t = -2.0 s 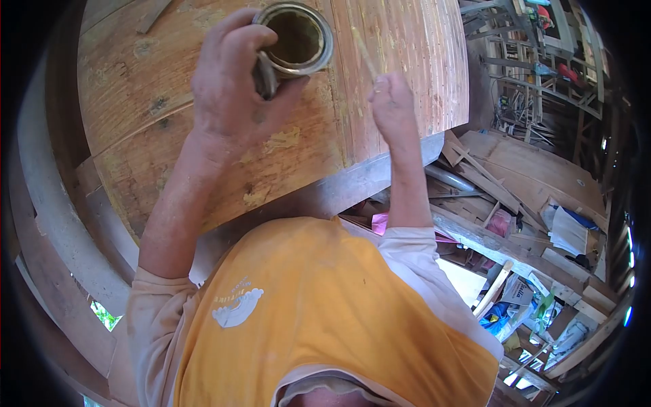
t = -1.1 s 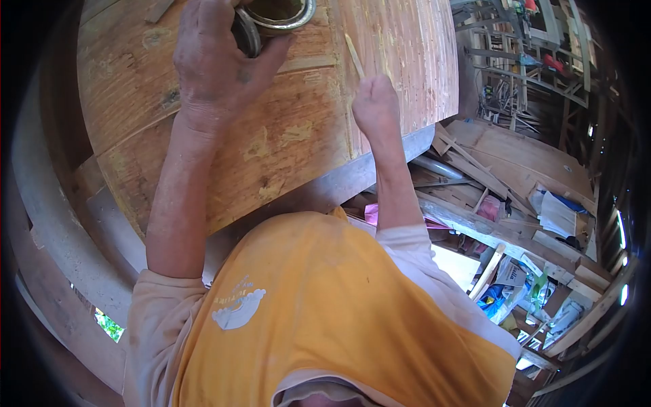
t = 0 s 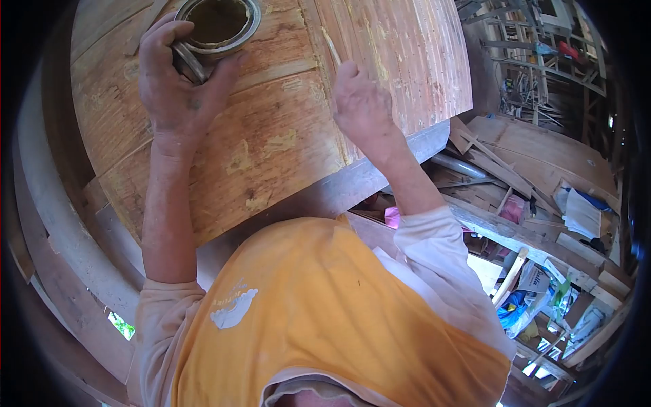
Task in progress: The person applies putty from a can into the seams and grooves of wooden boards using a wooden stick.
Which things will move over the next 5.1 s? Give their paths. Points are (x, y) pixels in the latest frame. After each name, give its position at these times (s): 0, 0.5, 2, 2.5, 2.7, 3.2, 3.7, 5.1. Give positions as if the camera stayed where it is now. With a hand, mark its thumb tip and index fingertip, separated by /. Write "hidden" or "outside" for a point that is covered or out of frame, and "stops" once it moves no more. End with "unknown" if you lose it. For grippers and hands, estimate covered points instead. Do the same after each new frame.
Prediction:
right hand: (342, 89)/(350, 81) (341, 74)/(349, 70) (347, 71)/(350, 80) (344, 59)/(349, 78) (342, 66)/(352, 76) (333, 71)/(345, 75) (329, 71)/(342, 73) (335, 79)/(345, 60)

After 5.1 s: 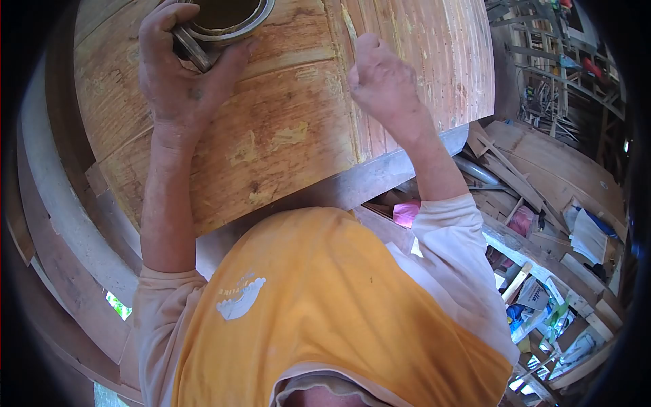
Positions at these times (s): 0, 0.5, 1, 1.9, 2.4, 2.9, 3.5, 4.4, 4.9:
thin wooden putty stick: (350, 25) (354, 37) (349, 35) (353, 31) (348, 29) (335, 40) (348, 28) (346, 32) (335, 27)
right hand: (354, 71)/(367, 52) (361, 73)/(376, 66) (356, 64)/(367, 66) (359, 58)/(371, 62) (353, 51)/(360, 56) (344, 62)/(351, 69) (341, 66)/(361, 52) (344, 81)/(361, 61) (341, 69)/(356, 53)

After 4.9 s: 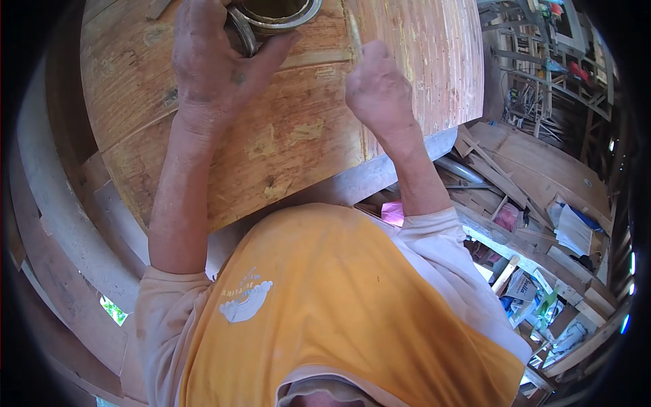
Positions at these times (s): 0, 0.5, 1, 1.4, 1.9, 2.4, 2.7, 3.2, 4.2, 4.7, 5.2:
open metal putty can with lid: (276, 12) (276, 11) (275, 10) (276, 10) (277, 12) (275, 6) (280, 5) (346, 7) (416, 78) (398, 66) (377, 57)
thin wooden putty stick: (355, 32) (351, 35) (354, 34) (373, 39) (369, 30) (375, 48) (374, 133) (430, 82) (411, 85) (434, 106) (426, 79)
left hand: (289, 25)/outside (286, 23)/outside (286, 20)/outside (288, 25)/outside (290, 28)/outside (290, 41)/outside (292, 34)/outside (339, 38)/outside (399, 96)/(442, 70) (361, 89)/(400, 50) (382, 75)/(399, 22)
right hand: (358, 71)/(373, 57) (355, 65)/(362, 62) (359, 57)/(361, 65) (376, 60)/(371, 68) (377, 44)/(369, 56) (378, 58)/(372, 70) (386, 153)/(380, 152) (443, 112)/(444, 111) (419, 88)/(422, 79) (441, 122)/(436, 132) (432, 104)/(433, 107)

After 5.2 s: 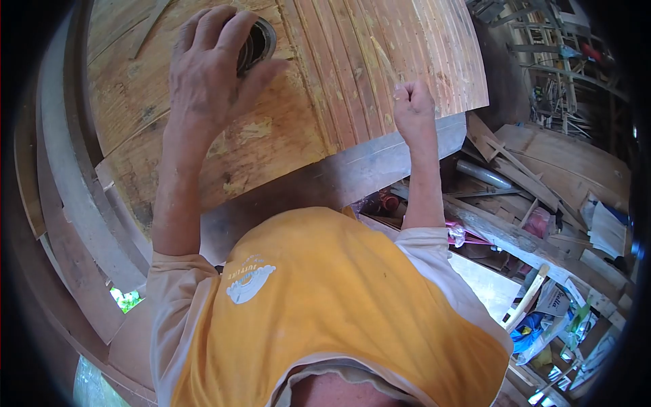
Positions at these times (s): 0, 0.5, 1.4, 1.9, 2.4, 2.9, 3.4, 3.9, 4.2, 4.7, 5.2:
thin wooden putty stick: (386, 61) (367, 48) (367, 48) (368, 55) (361, 43) (358, 30) (360, 36) (363, 43) (359, 33) (363, 43) (370, 53)
left hand: (277, 58)/(258, 7) (277, 60)/(269, 9) (270, 67)/(261, 14) (266, 67)/(256, 16) (270, 70)/(258, 19) (273, 62)/(266, 12) (271, 63)/(263, 13) stops
right hand: (397, 86)/(402, 90) (376, 68)/(381, 80) (380, 72)/(389, 75) (376, 77)/(383, 84) (370, 67)/(377, 75) (369, 53)/(377, 60) (369, 57)/(378, 65) (375, 64)/(381, 75) (370, 54)/(377, 65) (376, 63)/(385, 71) (380, 74)/(388, 82)

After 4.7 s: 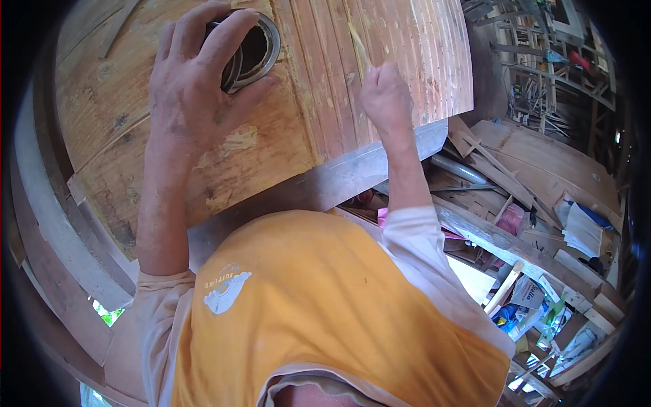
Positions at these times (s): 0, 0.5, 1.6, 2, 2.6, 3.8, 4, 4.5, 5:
open metal putty can with lid: (252, 49) (248, 48) (247, 48) (247, 49) (247, 51) (245, 57) (246, 59) (288, 103) (321, 137)
thin wooden putty stick: (359, 46) (365, 57) (355, 73) (352, 73) (352, 78) (351, 71) (355, 98) (360, 143) (366, 158)
left hand: (264, 75)/(263, 10) (260, 73)/(255, 6) (259, 79)/(235, 4) (262, 80)/(234, 6) (261, 80)/(233, 5) (249, 80)/(229, 9) (254, 76)/(230, 4) (296, 138)/(345, 108) (311, 155)/(370, 139)
right hand: (371, 68)/(379, 78) (374, 80)/(381, 89) (362, 99)/(359, 115) (362, 100)/(364, 114) (360, 104)/(358, 115) (360, 97)/(372, 105) (360, 124)/(369, 134) (380, 158)/(393, 163) (387, 174)/(389, 179)

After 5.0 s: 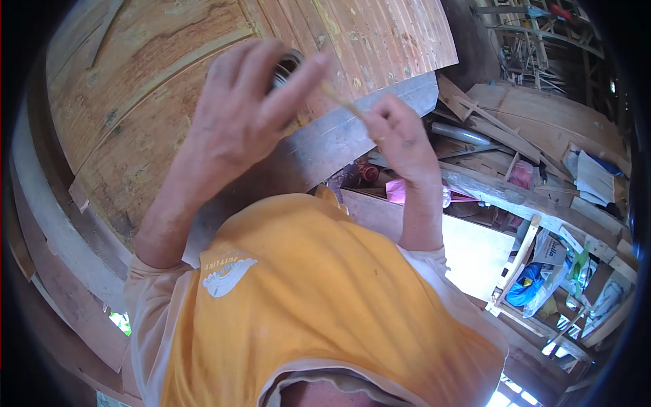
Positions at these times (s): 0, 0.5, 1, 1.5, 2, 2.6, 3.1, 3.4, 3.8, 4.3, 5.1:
open metal putty can with lid: (283, 73) (240, 57) (238, 57) (239, 56) (238, 55) (239, 53) stops
thin wooden putty stick: (345, 104) (364, 78) (365, 85) (365, 80) (357, 58) (392, 60) (391, 59) (391, 56) (391, 57) (395, 68) (376, 41)
left hand: (281, 98)/(326, 60) (250, 83)/(221, 7) (252, 82)/(223, 9) (248, 83)/(227, 12) (255, 84)/(232, 11) (245, 77)/(230, 11) (244, 78)/(230, 13) (245, 77)/(232, 12) (243, 76)/(229, 12) stops
right hand: (369, 115)/(373, 121) (375, 100)/(380, 107) (375, 104)/(380, 111) (378, 100)/(381, 112) (369, 76)/(372, 90) (401, 78)/(402, 89) (400, 78)/(405, 87) (399, 73)/(403, 82) (400, 76)/(405, 86) (400, 84)/(407, 93) (387, 56)/(391, 68)

